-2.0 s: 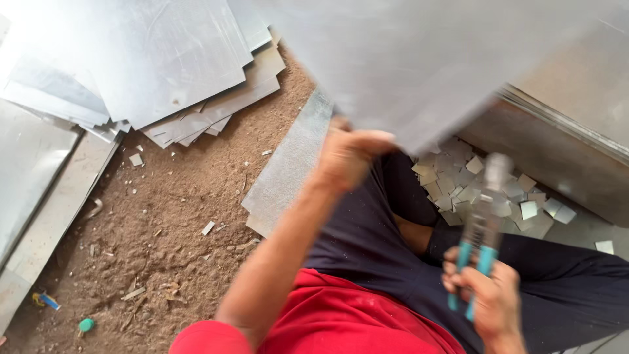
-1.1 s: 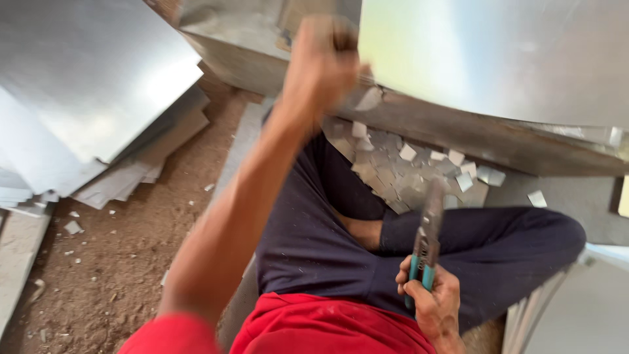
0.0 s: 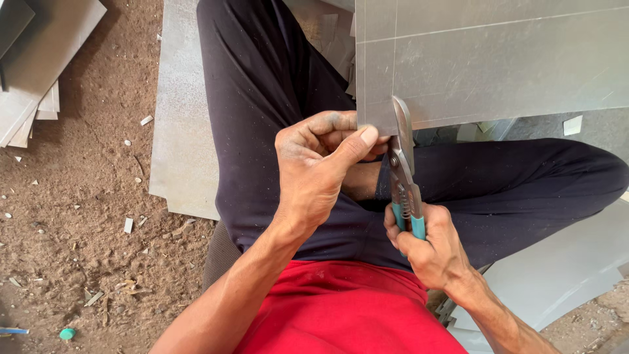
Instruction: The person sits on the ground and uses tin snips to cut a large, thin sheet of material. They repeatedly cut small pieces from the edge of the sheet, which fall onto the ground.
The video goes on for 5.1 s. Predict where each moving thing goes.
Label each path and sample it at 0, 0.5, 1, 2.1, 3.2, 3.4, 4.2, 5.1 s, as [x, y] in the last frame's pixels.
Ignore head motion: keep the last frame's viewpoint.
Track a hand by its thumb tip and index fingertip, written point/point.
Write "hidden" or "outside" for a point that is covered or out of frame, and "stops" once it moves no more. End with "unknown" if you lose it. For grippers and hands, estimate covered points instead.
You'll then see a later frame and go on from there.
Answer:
tin snips with teal handles: [404, 172] [450, 206] [464, 207] [441, 215] [404, 189] [430, 201] [473, 184] [474, 205]
grey metal sheet with scribed lines: [486, 59] [358, 40] [395, 80] [412, 80] [485, 111] [534, 119] [364, 82] [379, 55]
left hand: [367, 129]/[367, 125] [409, 106]/[407, 128] [478, 162]/[476, 147] [302, 101]/[297, 78] [384, 106]/[378, 124] [424, 57]/[414, 98] [483, 137]/[482, 122] [364, 117]/[377, 106]
right hand: [401, 236]/[394, 233] [444, 261]/[420, 224] [435, 266]/[425, 222] [428, 262]/[418, 257] [400, 251]/[394, 251] [429, 263]/[417, 250] [443, 244]/[431, 213] [460, 244]/[449, 237]

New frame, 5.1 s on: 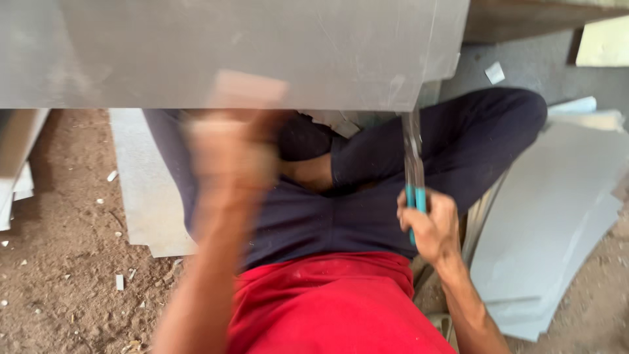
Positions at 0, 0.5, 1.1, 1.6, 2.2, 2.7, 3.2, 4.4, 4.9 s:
tin snips with teal handles: [414, 169] [335, 170] [306, 151] [332, 158] [389, 156] [384, 157] [387, 164] [321, 146] [389, 163]
grey metal sheet with scribed lines: [231, 51] [231, 70] [153, 46] [272, 33] [273, 39] [272, 38] [221, 44] [190, 26] [212, 19]
left hand: [269, 112]/[280, 100] [240, 115]/[252, 110] [246, 114]/[247, 114] [237, 32]/[250, 77] [371, 110]/[372, 100] [367, 100]/[362, 96] [255, 123]/[267, 112] [259, 89]/[259, 95] [334, 82]/[338, 96]
right hand: [410, 210]/[401, 206] [351, 233]/[331, 214] [321, 218]/[303, 195] [352, 211]/[341, 206] [376, 216]/[364, 179] [381, 203]/[376, 201] [392, 210]/[385, 210] [329, 201]/[325, 205] [380, 216]/[365, 185]

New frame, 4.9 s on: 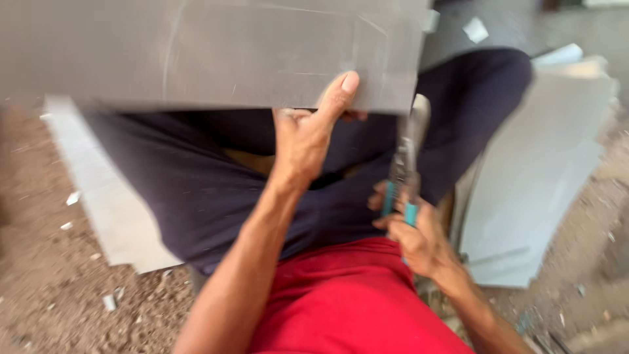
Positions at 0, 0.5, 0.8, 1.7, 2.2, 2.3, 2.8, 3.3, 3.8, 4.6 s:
tin snips with teal handles: [406, 167] [409, 147] [412, 151] [397, 139] [363, 148] [374, 138] [367, 153] [319, 138] [325, 140] [412, 159]
grey metal sheet with scribed lines: [216, 51] [300, 56] [328, 64] [24, 41] outside outside outside hidden hidden hidden
metal sheet with white patches: hidden hidden hidden outside outside outside outside outside outside [268, 40]
left hand: [349, 87]/[352, 99] [400, 93]/[393, 80] [413, 96]/[405, 86] [160, 120]/[140, 91] outside outside [246, 72]/[256, 70] [240, 98]/[247, 91] [216, 35]/[227, 66] [405, 100]/[402, 92]
right hand: [398, 226]/[380, 189] [392, 210]/[379, 179] [391, 200]/[389, 205] [392, 187]/[376, 176] [367, 194]/[350, 184] [376, 190]/[359, 179] [381, 207]/[362, 194] [336, 209]/[306, 173] [341, 196]/[334, 195] [393, 221]/[377, 179]

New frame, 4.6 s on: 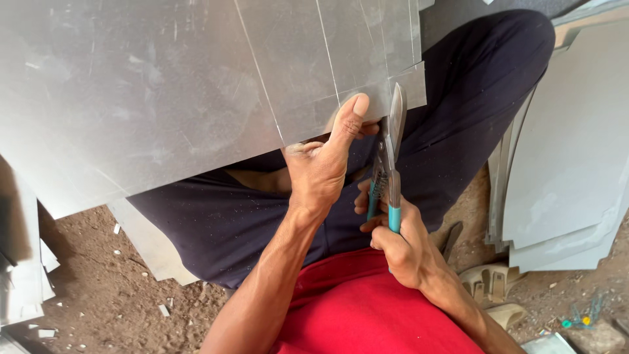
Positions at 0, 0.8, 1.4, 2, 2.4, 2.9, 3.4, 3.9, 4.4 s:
tin snips with teal handles: [390, 162] [431, 156] [350, 188] [333, 167] [353, 165] [390, 138] [392, 129] [426, 141] [335, 168]
metal sheet with white patches: [201, 84] [194, 75] [325, 39] [335, 47] [350, 52] [192, 84] [194, 88] [103, 92] [259, 42]
left hand: [360, 110]/[361, 98] [404, 88]/[393, 86] [234, 151]/[240, 141] [263, 150]/[261, 140] [230, 55]/[261, 99] [363, 78]/[365, 66] [364, 78]/[362, 66] [93, 156]/[92, 146] [189, 145]/[193, 130]
right hand: [378, 233]/[359, 189] [412, 215]/[405, 211] [366, 251]/[345, 227] [351, 231]/[337, 215] [380, 229]/[363, 217] [381, 207]/[363, 170] [379, 187]/[373, 184] [406, 200]/[399, 195] [357, 229]/[330, 205]

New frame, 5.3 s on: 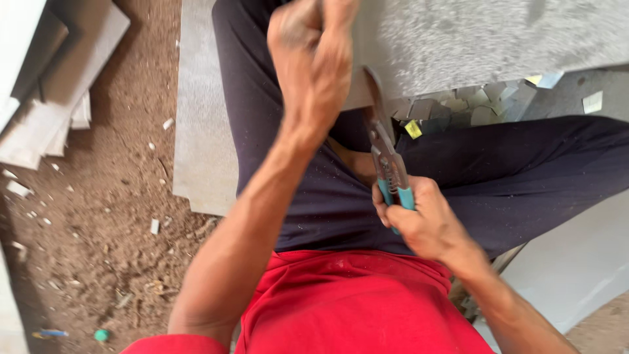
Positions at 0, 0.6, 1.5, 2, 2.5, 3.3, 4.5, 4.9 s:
tin snips with teal handles: [386, 152] [462, 188] [486, 194] [425, 190] [418, 166] [493, 189] [471, 188] [454, 163]
metal sheet with white patches: [482, 41] [395, 54] [393, 34] [525, 64] [484, 71] [416, 17] outside outside
left hand: outside/[344, 46] [476, 124]/[474, 121] [483, 130]/[470, 111] [374, 102]/[382, 100] [384, 119]/[389, 118] [476, 82]/[468, 95] [494, 111]/[471, 85] [367, 88]/[354, 53]
right hand: [398, 215]/[383, 210] [442, 246]/[428, 205] [456, 236]/[450, 230] [419, 250]/[402, 225] [423, 235]/[402, 202] [459, 236]/[443, 198] [455, 230]/[446, 222] [433, 212]/[420, 195]

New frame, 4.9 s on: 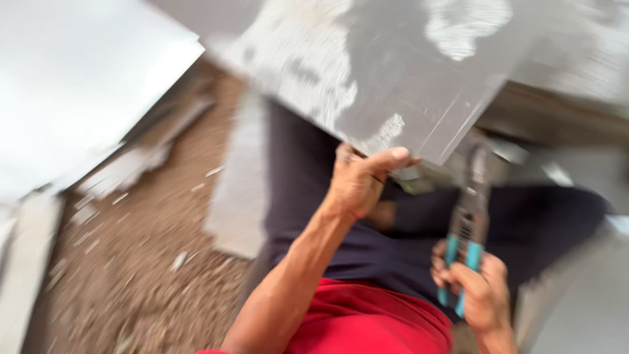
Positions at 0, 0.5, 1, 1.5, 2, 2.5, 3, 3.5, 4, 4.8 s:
tin snips with teal handles: [469, 228] [394, 215] [451, 223] [440, 214] [426, 201] [429, 200] [467, 257] [477, 237] [471, 257] [416, 215]
metal sheet with white patches: [369, 61] [105, 13] [105, 13] [105, 13] [105, 13] [105, 13] hidden hidden hidden hidden
mottled metal sheet: [580, 49] [580, 49] outside [526, 62] [511, 112] [502, 115] [360, 113] [354, 121] [338, 113] [499, 127]
left hand: [395, 151]/[388, 128] [236, 112]/[245, 107] outside [388, 134]/[390, 127] [396, 145]/[400, 143] [403, 100]/[396, 118] [463, 177]/[462, 179] [475, 190]/[475, 185] [492, 173]/[476, 173] [382, 153]/[386, 149]
right hand: [448, 271]/[437, 255] [395, 259]/[384, 250] [438, 262]/[426, 251] [430, 257]/[418, 250] [420, 255]/[404, 222] [427, 249]/[423, 249] [444, 299]/[432, 262] [454, 287]/[444, 265] [466, 293]/[462, 288] [411, 272]/[395, 242]

